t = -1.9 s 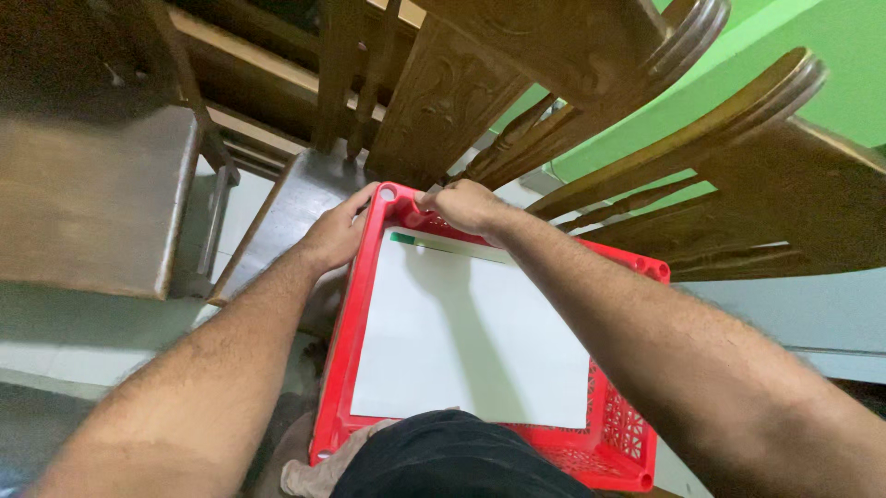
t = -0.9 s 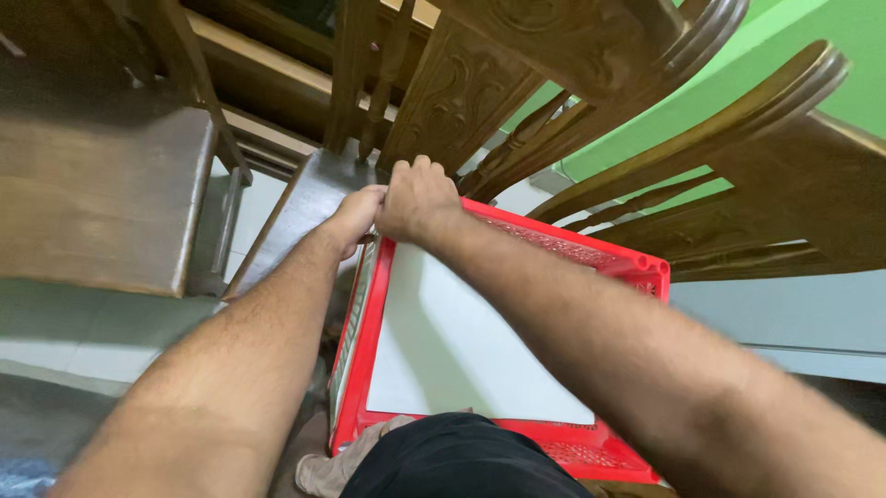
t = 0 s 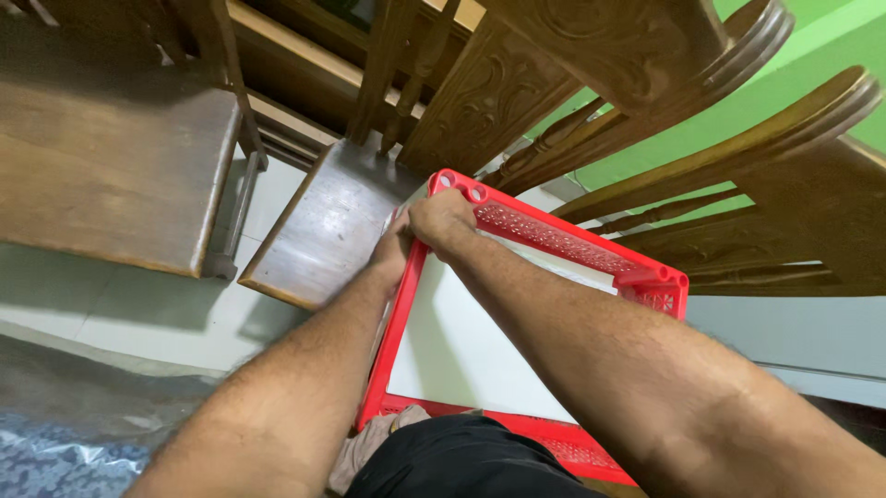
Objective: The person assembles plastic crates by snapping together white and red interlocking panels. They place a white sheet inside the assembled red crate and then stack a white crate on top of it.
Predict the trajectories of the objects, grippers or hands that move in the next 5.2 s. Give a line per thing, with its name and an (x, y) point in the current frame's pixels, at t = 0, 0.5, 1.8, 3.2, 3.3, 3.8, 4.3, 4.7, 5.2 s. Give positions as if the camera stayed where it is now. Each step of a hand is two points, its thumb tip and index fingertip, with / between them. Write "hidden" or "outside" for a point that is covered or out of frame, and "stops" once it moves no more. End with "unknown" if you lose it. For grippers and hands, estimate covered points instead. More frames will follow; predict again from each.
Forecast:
red plastic crate lined with white sheet: (515, 329) (520, 327) (515, 330) (534, 262) (539, 245) (557, 205) (565, 211) (537, 248) (496, 265)
red crate base with white side panels: (401, 235) (397, 227) (395, 236) (490, 374) (498, 363) (526, 346) (534, 348) (498, 369) (460, 372)
left hand: (412, 209)/(430, 208) (400, 208)/(411, 212) (398, 210)/(408, 226) (360, 278)/(331, 273) (353, 232)/(330, 235) (328, 165)/(334, 125) (380, 164)/(385, 137) (350, 214)/(330, 206) (327, 241)/(279, 215)
right hand: (416, 208)/(427, 220) (419, 211)/(428, 229) (411, 210)/(429, 228) (654, 374)/(649, 374) (663, 347)/(643, 347) (702, 308)/(689, 278) (686, 303)/(669, 289) (667, 333)/(654, 331) (601, 349)/(599, 361)

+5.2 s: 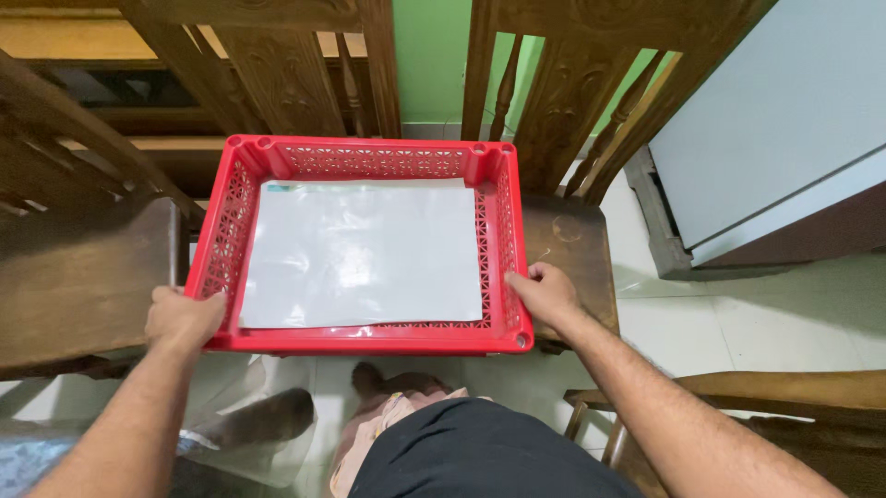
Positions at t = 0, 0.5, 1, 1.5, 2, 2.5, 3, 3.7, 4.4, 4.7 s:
red plastic crate lined with white sheet: (365, 249) (387, 281) (397, 261) (398, 251) (401, 248) (388, 258) (387, 247) (387, 250) (383, 251) (391, 250)
left hand: (218, 296)/(179, 294) (433, 189)/(419, 153) (558, 167)/(529, 155) (546, 178)/(521, 150) (543, 176)/(515, 150) (538, 179)/(516, 156) (537, 169)/(522, 150) (544, 169)/(520, 151) (543, 160)/(519, 149) (552, 169)/(527, 154)
right hand: (510, 276)/(522, 287) (551, 225)/(536, 229) (535, 191)/(530, 181) (524, 193)/(523, 173) (515, 198)/(512, 176) (514, 199)/(509, 185) (513, 199)/(506, 178) (520, 193)/(506, 196) (522, 196)/(517, 200) (527, 190)/(516, 184)

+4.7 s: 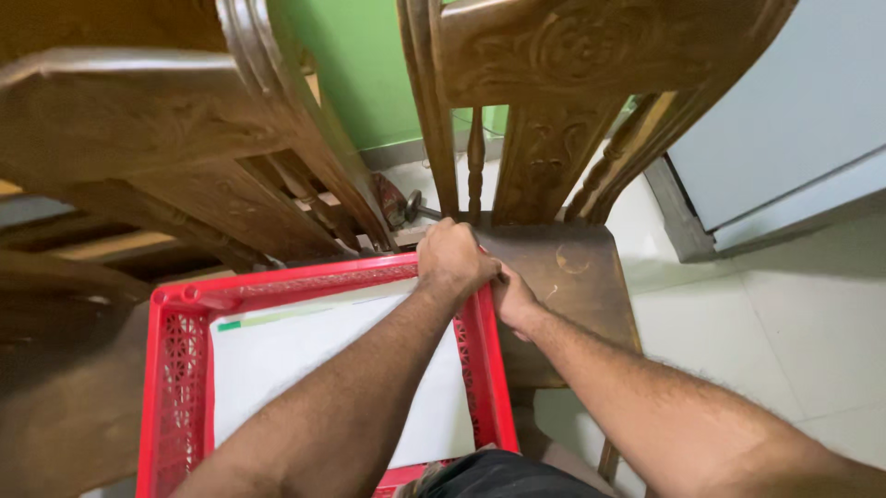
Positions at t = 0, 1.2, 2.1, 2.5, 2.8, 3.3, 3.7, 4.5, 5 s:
red plastic crate lined with white sheet: (332, 385) (344, 393) (320, 404) (307, 413) (286, 429) (276, 435) (272, 429) (324, 424) (321, 426)
left hand: (497, 270)/(469, 252) (190, 386)/(129, 371) (208, 325)/(221, 317) (199, 324)/(204, 302) (157, 331)/(194, 317) (151, 343)/(188, 331) (145, 341)/(190, 336) (220, 303)/(255, 306) (223, 309)/(252, 308)
right hand: (483, 271)/(471, 262) (382, 306)/(377, 286) (155, 296)/(168, 286) (154, 328)/(206, 279) (165, 329)/(211, 280) (155, 352)/(201, 304) (146, 347)/(182, 313) (189, 346)/(222, 317) (180, 346)/(216, 323)

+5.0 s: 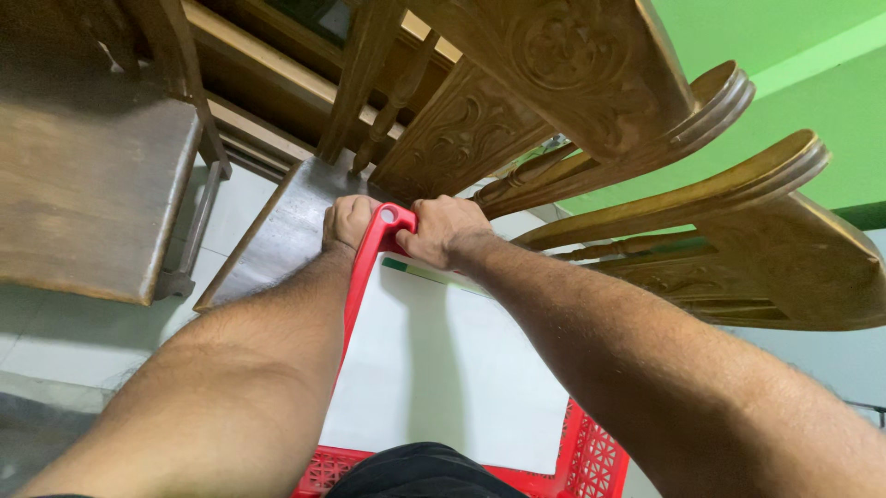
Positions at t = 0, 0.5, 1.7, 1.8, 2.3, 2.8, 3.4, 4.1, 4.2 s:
red plastic crate lined with white sheet: (454, 376) (466, 367) (470, 367) (468, 364) (472, 369) (476, 361) (504, 322) (522, 278) (521, 275)
red crate base with white side panels: hidden hidden (351, 334) (344, 347) (369, 261) (385, 240) (382, 262) (476, 386) (474, 382)
left hand: (367, 200)/(380, 215) (366, 200)/(378, 214) (384, 226)/(404, 227) (384, 241)/(399, 235) (385, 248)/(379, 266) (381, 244)/(384, 261) (364, 290)/(353, 299) (358, 298)/(325, 288) (352, 288)/(322, 279)
right hand: (402, 236)/(424, 230) (413, 238)/(430, 232) (371, 268)/(388, 264) (373, 281)/(371, 279) (381, 280)/(407, 277) (383, 271)/(404, 263) (516, 311)/(520, 288) (610, 383)/(613, 376) (607, 381)/(610, 374)

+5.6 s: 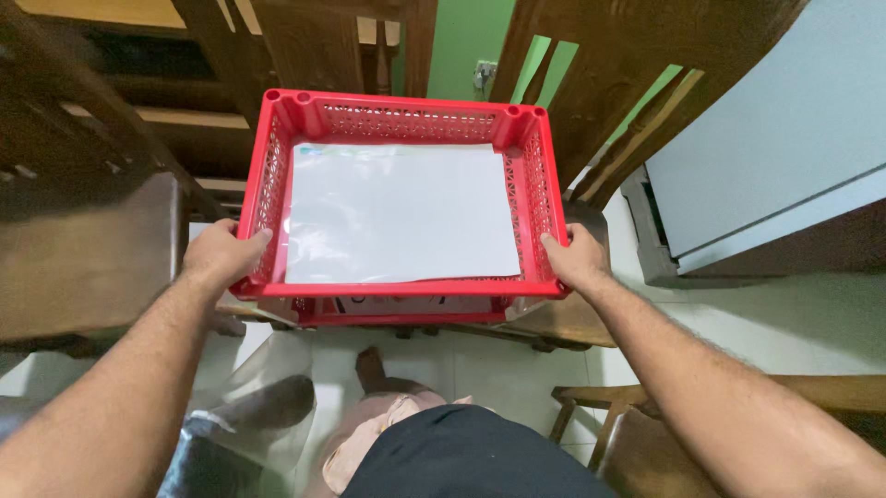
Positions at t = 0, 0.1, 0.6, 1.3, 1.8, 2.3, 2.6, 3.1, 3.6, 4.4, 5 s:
red plastic crate lined with white sheet: (401, 202) (408, 209) (418, 226) (419, 228) (419, 235) (413, 243) (414, 238) (406, 250) (410, 246) (402, 238) (411, 236)
left hand: (269, 236)/(247, 236) (275, 221)/(252, 221) (278, 199)/(267, 198) (287, 135)/(271, 118) (279, 146)/(279, 122) (288, 135)/(283, 126) (287, 152)/(287, 129) (305, 154)/(301, 136) (299, 157)/(297, 136) (291, 153)/(294, 133) (287, 139)/(288, 129)
right hand: (545, 235)/(562, 232) (549, 225)/(565, 224) (557, 185)/(571, 194) (537, 136)/(548, 137) (537, 127)/(546, 132) (519, 118)/(522, 89) (324, 130)/(332, 99) (325, 139)/(340, 134) (325, 139)/(331, 134) (312, 117)/(322, 127) (568, 149)/(581, 143)

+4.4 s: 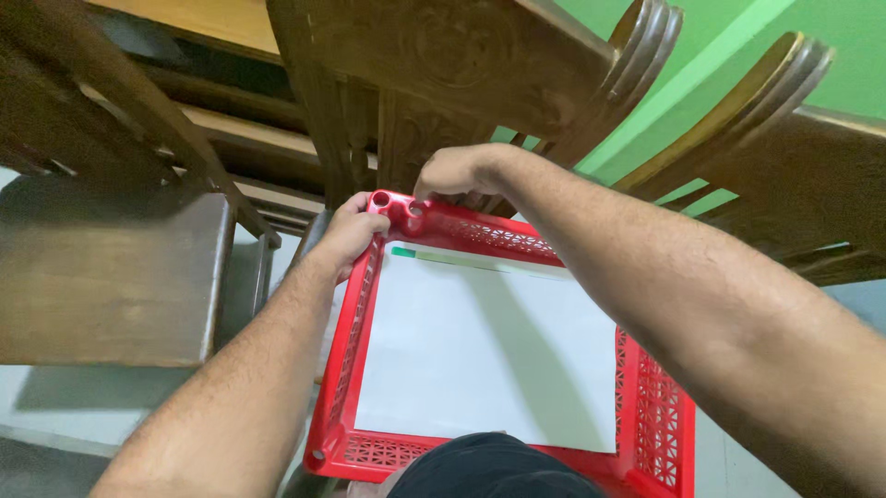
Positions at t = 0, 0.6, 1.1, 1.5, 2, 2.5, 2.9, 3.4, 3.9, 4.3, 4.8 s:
red plastic crate lined with white sheet: (496, 349) (501, 341) (504, 338) (499, 349) (503, 364) (511, 373) (526, 381) (525, 390) (516, 425) (449, 479) outside
left hand: (386, 227)/(390, 202) (385, 211)/(385, 198) (382, 191)/(380, 193) (371, 226)/(360, 210) (362, 307)/(360, 298) (360, 314)/(361, 309) (371, 322)/(378, 315) (365, 338)/(372, 323) (333, 409)/(341, 381) outside/(240, 471) outside
right hand: (423, 203)/(426, 207) (688, 274)/(702, 269) (674, 252)/(657, 255) (661, 294)/(647, 292) (670, 372)/(653, 370) (686, 378)/(672, 374) (700, 382)/(679, 381) (709, 385)/(682, 385) (701, 392)/(676, 394) (642, 430)/(632, 403) outside/(523, 441)

